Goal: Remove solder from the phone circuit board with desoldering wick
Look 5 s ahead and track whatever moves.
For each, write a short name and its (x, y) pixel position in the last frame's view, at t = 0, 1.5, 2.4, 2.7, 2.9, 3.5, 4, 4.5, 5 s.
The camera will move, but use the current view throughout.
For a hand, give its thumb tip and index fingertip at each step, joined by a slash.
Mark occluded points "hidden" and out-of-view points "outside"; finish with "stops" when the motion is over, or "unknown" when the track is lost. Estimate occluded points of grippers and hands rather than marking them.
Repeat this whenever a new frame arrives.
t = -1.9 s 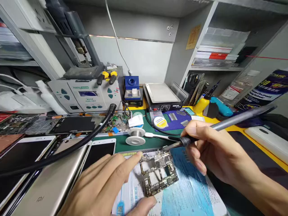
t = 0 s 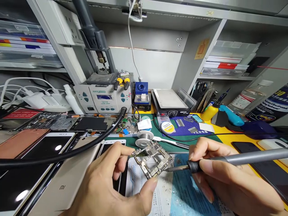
phone circuit board: (153, 160) (155, 159) (154, 159) (154, 160) (154, 160) (154, 160) (154, 161) (157, 164) (158, 164)
grey soldering iron: (225, 161) (228, 161) (230, 161) (230, 162) (230, 164) (231, 173) (236, 174) (244, 153) (240, 154)
left hand: (141, 172)/(134, 162) (142, 171)/(134, 164) (141, 169)/(133, 162) (142, 170)/(134, 163) (142, 169)/(133, 162) (142, 169)/(133, 162) (152, 163)/(138, 149) (145, 179)/(135, 150) (147, 182)/(134, 150)
right hand: (197, 159)/(196, 165) (196, 161)/(193, 165) (200, 162)/(194, 166) (199, 162)/(194, 166) (199, 164)/(195, 167) (196, 174)/(197, 172) (201, 172)/(204, 173) (215, 151)/(211, 160) (210, 152)/(209, 162)

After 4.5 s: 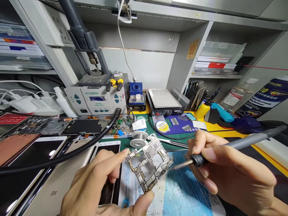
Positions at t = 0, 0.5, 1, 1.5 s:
phone circuit board: (149, 163) (150, 163) (150, 164) (154, 168)
grey soldering iron: (227, 148) (224, 148) (223, 143) (219, 140)
left hand: (139, 179)/(127, 151) (141, 181)/(126, 151) (142, 181)/(131, 153) (143, 181)/(139, 160)
right hand: (201, 147)/(199, 156) (198, 148)/(198, 158) (192, 141)/(196, 154) (191, 135)/(194, 149)

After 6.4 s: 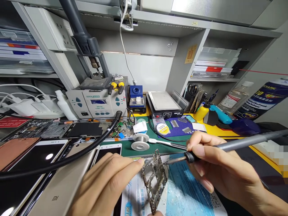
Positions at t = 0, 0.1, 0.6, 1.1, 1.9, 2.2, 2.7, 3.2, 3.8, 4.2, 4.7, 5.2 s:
phone circuit board: (154, 180) (155, 182) (160, 185) (160, 185) (161, 185) (160, 184) (156, 172) (155, 173) (156, 168) stops
grey soldering iron: (221, 148) (222, 149) (219, 154) (219, 155) (225, 153) (224, 150) (225, 146) (214, 164) (220, 180) (217, 183) stops
left hand: (147, 195)/(142, 162) (149, 196)/(143, 163) outside/(150, 166) (148, 204)/(152, 168) (152, 204)/(153, 172) (153, 200)/(151, 170) (141, 181)/(142, 163) (140, 186)/(143, 166) (140, 180)/(144, 165) (143, 179)/(143, 164) stops
right hand: (194, 145)/(193, 154) (192, 146)/(192, 157) (186, 149)/(191, 164) (184, 151)/(192, 165) (185, 153)/(195, 165) (187, 148)/(196, 163) (189, 148)/(188, 152) (191, 166)/(190, 166) (193, 173)/(198, 179) (191, 177)/(193, 181) (189, 178)/(191, 180) (191, 179)/(193, 182)

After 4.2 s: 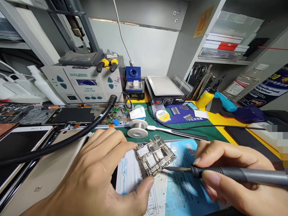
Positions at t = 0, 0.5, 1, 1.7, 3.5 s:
grey soldering iron: (230, 174) (229, 174) (230, 177) (233, 177) (237, 137)
left hand: (140, 168)/(140, 152) (142, 167)/(140, 155) (140, 168)/(141, 154) (138, 169)/(141, 151) (137, 168)/(138, 145)
right hand: (196, 166)/(199, 171) (194, 167)/(197, 170) (196, 169)/(200, 173) (196, 173)/(206, 176) (211, 123)/(222, 147)

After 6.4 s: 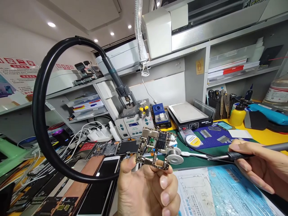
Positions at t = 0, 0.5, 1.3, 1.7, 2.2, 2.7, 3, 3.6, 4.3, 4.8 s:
phone circuit board: (154, 148) (179, 168) (208, 198) (207, 196) (208, 197) (208, 196) (209, 193) (209, 193) (201, 192) (193, 193)
grey soldering iron: (256, 152) (261, 149) (262, 157) (270, 185) (277, 201) (278, 202) (278, 200) (270, 196) (261, 188) (266, 187)
left hand: (139, 155)/(168, 183) (159, 177)/(176, 172) outside/(181, 175) (190, 211)/(181, 173) outside/(183, 175) outside/(184, 175) (191, 211)/(186, 173) (192, 209)/(189, 174) (193, 208)/(185, 173) (190, 205)/(183, 172)
right hand: (228, 141)/(241, 156) (225, 140)/(230, 153) (233, 145)/(220, 146) outside/(215, 154) outside/(217, 167) outside/(217, 168) outside/(217, 169) outside/(217, 170) (234, 210)/(210, 163) (232, 200)/(211, 161)

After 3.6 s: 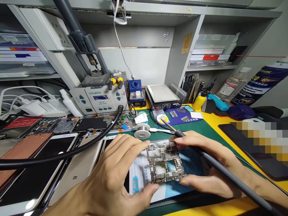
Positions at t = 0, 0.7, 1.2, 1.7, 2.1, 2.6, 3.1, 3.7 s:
phone circuit board: (165, 161) (159, 162) (151, 164) (152, 164) (159, 160) (153, 147) (157, 146) (157, 150)
grey soldering iron: (208, 158) (205, 153) (208, 152) (218, 144) (218, 136) (207, 120) (207, 121) (207, 123)
left hand: (148, 176)/(152, 147) (149, 176)/(148, 147) (146, 174)/(146, 146) (139, 180)/(142, 146) (146, 179)/(145, 143) (141, 161)/(142, 135) (142, 156)/(142, 135) (141, 157)/(143, 134)
right hand: (184, 177)/(177, 142) (180, 170)/(173, 137) (181, 163)/(175, 135) (183, 144)/(181, 124) (182, 136)/(175, 122) (173, 125)/(167, 115) (182, 123)/(175, 115) (191, 125)/(182, 117)

